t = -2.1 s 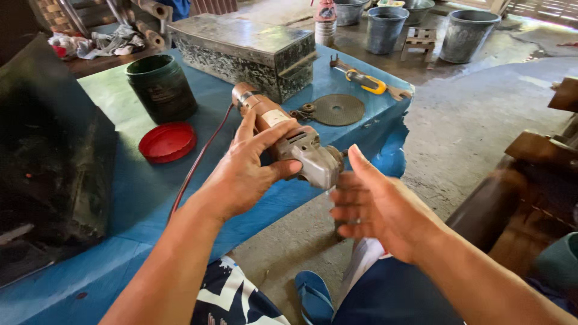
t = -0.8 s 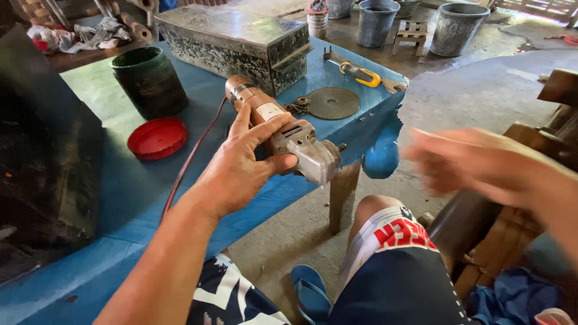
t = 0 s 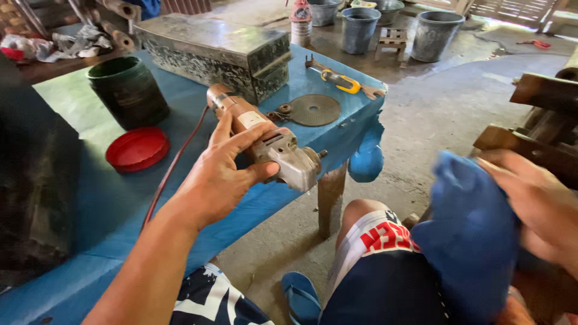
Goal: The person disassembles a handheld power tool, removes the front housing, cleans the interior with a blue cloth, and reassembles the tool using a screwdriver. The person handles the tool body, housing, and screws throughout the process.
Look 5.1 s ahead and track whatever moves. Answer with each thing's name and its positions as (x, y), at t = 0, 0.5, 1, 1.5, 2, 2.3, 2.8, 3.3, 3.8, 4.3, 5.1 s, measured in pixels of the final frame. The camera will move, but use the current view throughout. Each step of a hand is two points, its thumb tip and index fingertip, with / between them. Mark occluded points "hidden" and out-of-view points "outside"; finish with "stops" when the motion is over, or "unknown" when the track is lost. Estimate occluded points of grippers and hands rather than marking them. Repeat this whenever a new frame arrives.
blue cloth: (470, 233) (391, 220) (383, 223) (381, 227) (381, 227) (377, 224) (373, 233) (372, 231) (386, 236) (385, 208) (378, 223)
left hand: (277, 170)/(272, 125) (278, 170)/(271, 125) (277, 172)/(270, 126) (278, 172)/(271, 126) (276, 172)/(272, 126) (278, 172)/(271, 126) (279, 172)/(274, 128) (309, 202)/(274, 118) (319, 189)/(276, 126) stops
right hand: (489, 171)/(477, 175) (323, 142)/(319, 168) (321, 151)/(319, 159) (319, 151)/(309, 165) (319, 150)/(310, 160) (322, 155)/(308, 165) (315, 174)/(310, 164) (313, 170)/(310, 169) (342, 170)/(333, 175) (385, 145)/(359, 164) (323, 155)/(314, 165)

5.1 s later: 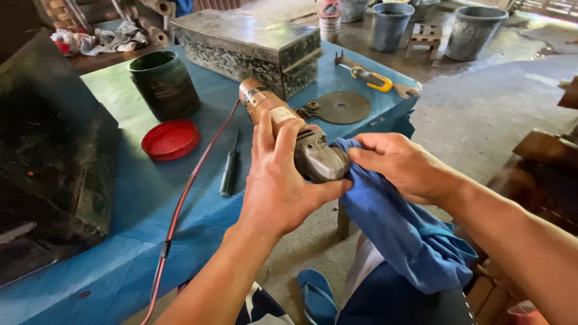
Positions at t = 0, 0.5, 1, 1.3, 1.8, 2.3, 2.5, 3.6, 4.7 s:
blue cloth: (405, 226) (400, 234) (401, 233) (403, 232) (406, 233) (387, 204) (379, 185) (401, 178) (439, 211)
right hand: (348, 153)/(338, 164) (347, 144)/(332, 163) (341, 145)/(329, 161) (343, 146)/(333, 160) (345, 143)/(337, 162) (349, 147)/(338, 159) (355, 163)/(340, 165) (352, 153)/(342, 162) (402, 139)/(405, 165)

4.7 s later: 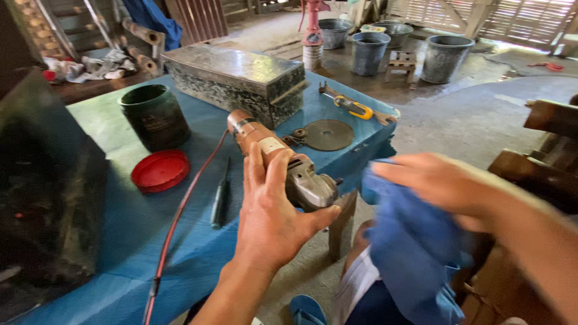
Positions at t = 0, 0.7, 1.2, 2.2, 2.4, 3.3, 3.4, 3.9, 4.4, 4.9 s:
blue cloth: (415, 244) (481, 324) stops
left hand: (333, 213)/(288, 151) (337, 213)/(294, 154) (341, 212)/(291, 157) (331, 214)/(293, 157) (332, 216)/(291, 155) (334, 218)/(291, 156) (336, 218)/(292, 156) (302, 194)/(295, 152) (287, 186)/(275, 166) (285, 183)/(274, 165)
right hand: (385, 168)/(389, 192) (369, 185)/(354, 188) (331, 180)/(317, 195) (339, 179)/(328, 192) (337, 178)/(334, 199) (330, 170)/(344, 195) (332, 169)/(337, 197) (332, 192)/(323, 196) (335, 177)/(336, 201) (336, 180)/(337, 198)

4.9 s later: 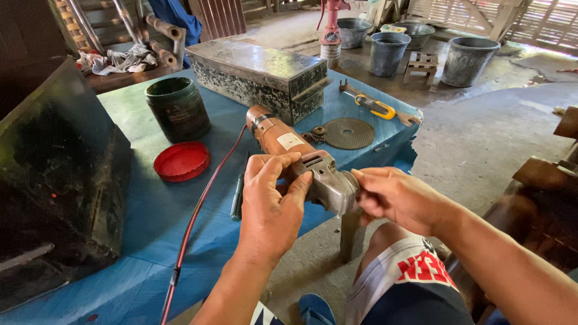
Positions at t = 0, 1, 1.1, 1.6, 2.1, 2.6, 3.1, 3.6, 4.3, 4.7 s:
small dark screw: hidden hidden hidden hidden hidden hidden hidden (319, 132) (320, 155) (320, 156)
left hand: (309, 174)/(299, 156) (309, 176)/(299, 158) (309, 174)/(299, 154) (311, 179)/(299, 159) (329, 202)/(290, 134) (301, 167)/(297, 142) stops
right hand: (358, 175)/(359, 193) (353, 192)/(340, 177) (351, 197)/(339, 179) (353, 200)/(335, 158) (352, 200)/(328, 156) (340, 188)/(320, 149) (335, 142)/(338, 142) (322, 130)/(329, 138) (325, 157)/(339, 164) (324, 158)/(340, 164)

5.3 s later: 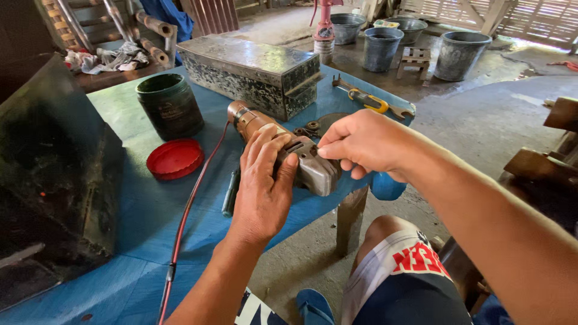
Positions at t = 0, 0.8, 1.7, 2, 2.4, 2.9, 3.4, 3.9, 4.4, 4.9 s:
right hand: (319, 150)/(324, 154) (320, 148)/(328, 158) (317, 150)/(325, 155) (319, 149)/(330, 151) (320, 145)/(332, 151) (319, 149)/(327, 155) (317, 149)/(329, 155) (321, 144)/(336, 158) (319, 144)/(329, 156) (314, 149)/(322, 154)

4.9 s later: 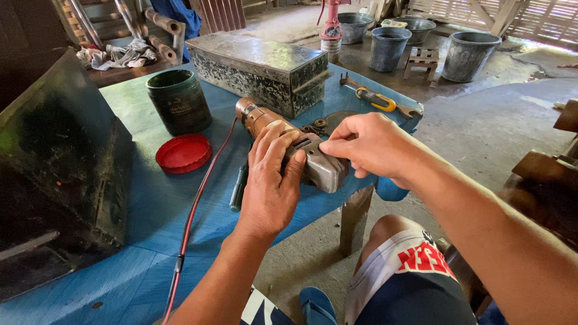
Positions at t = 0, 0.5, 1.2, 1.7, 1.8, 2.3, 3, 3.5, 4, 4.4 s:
brown and grey angle grinder: (291, 142) (292, 143) (292, 144) (291, 143) (292, 142) (291, 143) (278, 139) stops
small dark screw: hidden hidden (321, 126) (360, 151) (340, 164) (320, 160) (289, 168) (289, 165) stops
left hand: (302, 154)/(294, 134) (303, 154)/(296, 134) (304, 157)/(296, 137) (303, 157)/(296, 134) (302, 157)/(294, 134) (301, 166)/(291, 133) (298, 179)/(286, 139) (300, 181)/(289, 139) (298, 178)/(288, 136) (298, 176)/(289, 135)
right hand: (322, 146)/(329, 151) (338, 124)/(342, 126) (327, 125)/(326, 122) (370, 144)/(365, 143) (348, 165)/(346, 162) (328, 161)/(327, 160) (290, 170)/(297, 172) (291, 169)/(301, 163) (292, 177)/(302, 166) (292, 170)/(302, 164)

